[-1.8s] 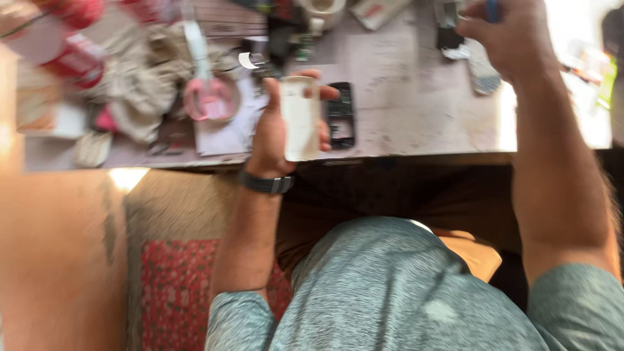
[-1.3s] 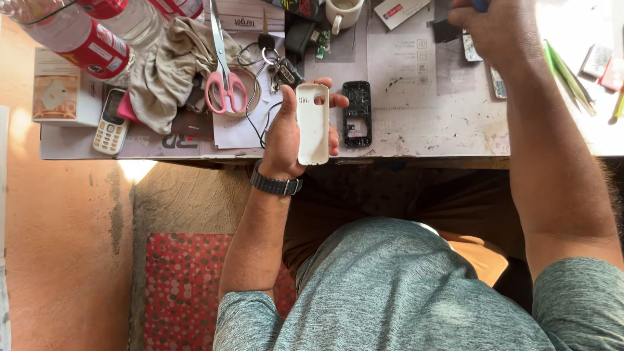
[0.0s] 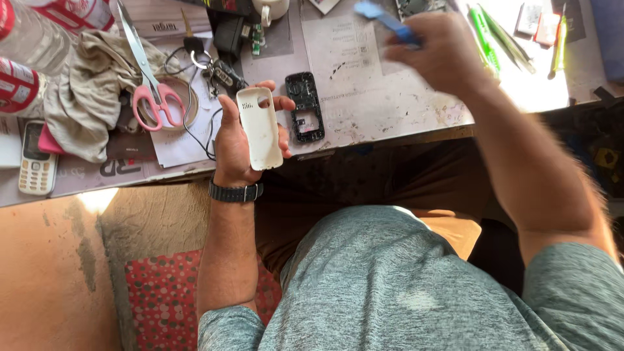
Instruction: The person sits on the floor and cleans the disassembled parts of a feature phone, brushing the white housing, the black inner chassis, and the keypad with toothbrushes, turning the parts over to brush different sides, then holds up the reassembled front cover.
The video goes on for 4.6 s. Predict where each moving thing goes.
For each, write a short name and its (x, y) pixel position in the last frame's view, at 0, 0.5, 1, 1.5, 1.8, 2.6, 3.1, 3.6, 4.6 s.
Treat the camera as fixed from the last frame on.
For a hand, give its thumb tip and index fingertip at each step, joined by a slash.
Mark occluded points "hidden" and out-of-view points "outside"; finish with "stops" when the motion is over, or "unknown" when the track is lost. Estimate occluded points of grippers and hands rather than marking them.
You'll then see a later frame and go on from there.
blue toothbrush: (392, 24) (335, 47) (356, 10) (329, 35) outside (487, 24) (462, 24) (458, 27) (320, 119)
white phone back cover: (259, 128) (259, 128) (258, 127) (257, 127) (257, 127) (252, 130) (253, 129) (258, 123) (293, 136)
left hand: (215, 99)/(270, 85) (214, 100)/(270, 85) (215, 98)/(270, 84) (214, 99)/(269, 84) (213, 98)/(267, 84) (204, 102)/(260, 94) (207, 100)/(262, 92) (211, 97)/(267, 81) (239, 84)/(327, 91)
right hand: (392, 46)/(395, 45) (338, 73)/(351, 65) (357, 30)/(359, 29) (339, 48)/(343, 48) (367, 21)/(365, 16) (479, 53)/(492, 40) (453, 53)/(468, 47) (438, 55)/(465, 28) (337, 129)/(316, 126)

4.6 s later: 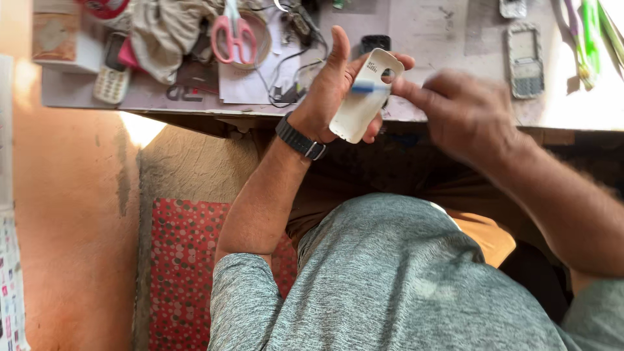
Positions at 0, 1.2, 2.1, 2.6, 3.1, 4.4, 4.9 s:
blue toothbrush: (390, 90) (545, 78) (468, 112) (470, 102) (478, 87) (482, 71) (450, 87)
white phone back cover: (366, 96) (340, 59) (335, 73) stops
white phone front housing: (526, 60) (511, 75) (394, 96) (409, 96) (416, 88) (430, 57) (426, 54)
rubber phone keypad: (527, 84) (518, 102) (403, 125) (418, 127) (429, 124) (439, 93) (427, 96)
left hand: (324, 30)/(407, 61) (346, 64)/(323, 41) (357, 68)/(418, 70) (393, 74)/(425, 69) (412, 88)/(424, 80) (431, 63)/(441, 70) (428, 60)/(430, 66)
right hand: (405, 103)/(384, 95) (500, 103)/(571, 55) (465, 134)/(475, 102) (435, 134)/(453, 104) (442, 120)/(454, 88) (450, 100)/(458, 71) (441, 104)/(443, 84)

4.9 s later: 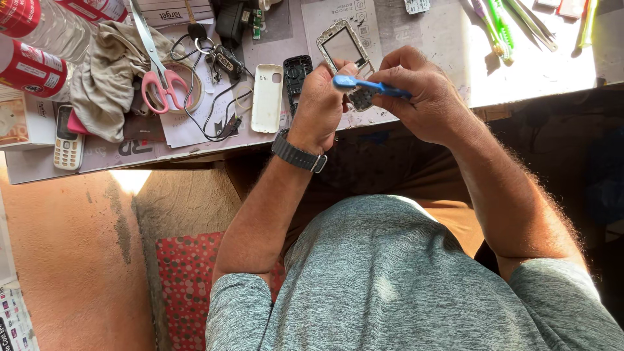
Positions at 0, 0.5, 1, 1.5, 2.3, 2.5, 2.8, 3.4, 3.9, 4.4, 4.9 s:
blue toothbrush: (375, 87) (374, 73) (375, 66) (424, 41) (419, 37) (428, 39) (438, 38) (457, 42) (440, 34) (439, 43) (442, 26)
white phone front housing: (348, 60) (358, 57) (357, 56) (350, 52) (363, 70) (366, 70) (365, 67) (362, 61) (364, 61) (364, 62) (330, 42)
rubber phone keypad: (361, 98) (367, 97) (369, 94) (375, 80) (382, 69) (384, 66) (387, 61) (391, 63) (388, 54) stops
left hand: (352, 66)/(357, 70) (361, 69)/(364, 67) (359, 63)/(364, 65) (357, 60)/(363, 61) (374, 76)/(371, 62) (375, 72)/(373, 61) (374, 69)/(371, 58) (375, 65)/(371, 57) (374, 62)/(369, 53) (373, 61)/(367, 51) (345, 50)/(343, 48)
right hand: (372, 104)/(368, 85) (374, 94)/(380, 80) (373, 88)/(380, 74) (386, 76)/(393, 51) (382, 63)/(386, 71) (384, 60)/(388, 70) (388, 58)/(391, 67) (401, 56)/(403, 63) (385, 54)/(390, 61) (385, 59)/(391, 70) (400, 55)/(400, 61)

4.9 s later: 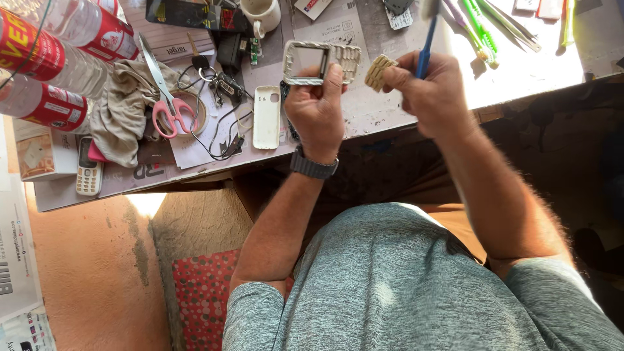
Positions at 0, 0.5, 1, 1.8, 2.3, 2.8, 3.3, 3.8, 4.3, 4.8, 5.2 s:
blue toothbrush: (427, 41) (419, 55) (367, 98) (356, 113) (367, 117) (362, 125) (369, 123) (374, 99) (377, 87) (372, 104) (381, 92)
white phone front housing: (322, 63) (322, 64) (323, 62) (318, 75) (313, 81) (315, 87) (349, 109) (347, 115) (346, 117) (347, 110) (347, 110)
rubber phone keypad: (380, 73) (402, 87) (411, 80) stops
left hand: (337, 69)/(335, 68) (334, 74)/(330, 62) (313, 65)/(334, 40) (282, 64)/(335, 65) (274, 73)/(332, 68) (277, 75)/(333, 67) (299, 77)/(359, 73) (299, 84)/(365, 75) (307, 88)/(362, 77) (359, 113)/(357, 72) (370, 119)/(360, 74)
right hand: (389, 70)/(390, 76) (405, 84)/(417, 81) (378, 113)/(365, 84) (367, 127)/(356, 104) (370, 139)/(358, 116) (377, 133)/(362, 115) (393, 124)/(364, 119) (402, 103)/(374, 86) (395, 100)/(371, 81) (400, 101)/(379, 85) (392, 108)/(380, 86)

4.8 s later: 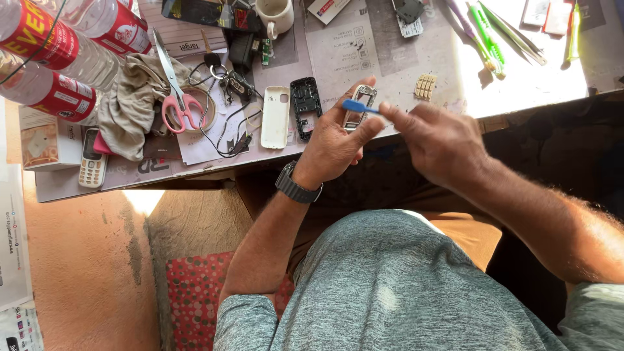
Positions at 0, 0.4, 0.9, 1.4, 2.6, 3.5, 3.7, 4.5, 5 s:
blue toothbrush: (382, 111) (392, 99) (376, 110) (390, 101) (387, 115) (391, 111) (385, 120) (398, 106) (391, 116)
white phone front housing: (357, 115) (357, 116) (352, 125) (354, 129) (357, 125) (351, 128) (355, 132) (342, 129) (338, 139)
left hand: (370, 118)/(368, 79) (380, 126)/(371, 81) (379, 137)/(372, 82) (379, 127)/(374, 91) (386, 128)/(383, 91) (379, 126)/(374, 93) (374, 128)/(374, 105) (367, 123)/(361, 107) (344, 104)/(357, 106)
right hand: (410, 110)/(390, 92) (402, 116)/(391, 94) (395, 123)/(373, 101) (403, 118)/(382, 102) (397, 129)/(385, 110) (401, 128)/(391, 105) (406, 130)/(394, 108) (410, 121)/(394, 101) (420, 118)/(393, 103)

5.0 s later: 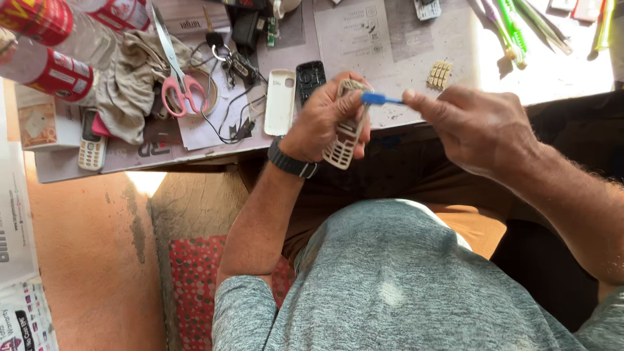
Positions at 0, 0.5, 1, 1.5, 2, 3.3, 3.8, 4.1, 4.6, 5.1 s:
blue toothbrush: (402, 101) (412, 100) (412, 108) (402, 132) (400, 135) (412, 119) (425, 105) (414, 104) (409, 111) (438, 84)
white phone front housing: (346, 125) (347, 128) (348, 130) (348, 134) (351, 138) (362, 141) (365, 115) (364, 104) (358, 122) (354, 130)
left hand: (354, 88)/(367, 91) (362, 98)/(365, 105) (362, 101)/(363, 110) (370, 140)/(365, 117) (370, 150)/(370, 123) (377, 159)/(385, 127) (384, 123)/(377, 113) (383, 103)/(380, 97) (386, 116)/(376, 107) (380, 128)/(368, 111)
right hand: (432, 104)/(405, 88) (433, 114)/(403, 100) (434, 113)/(409, 97) (433, 123)/(407, 114) (429, 121)/(405, 118) (431, 134)/(414, 113) (433, 118)/(422, 98) (416, 124)/(411, 102) (422, 120)/(415, 97) (456, 102)/(446, 86)

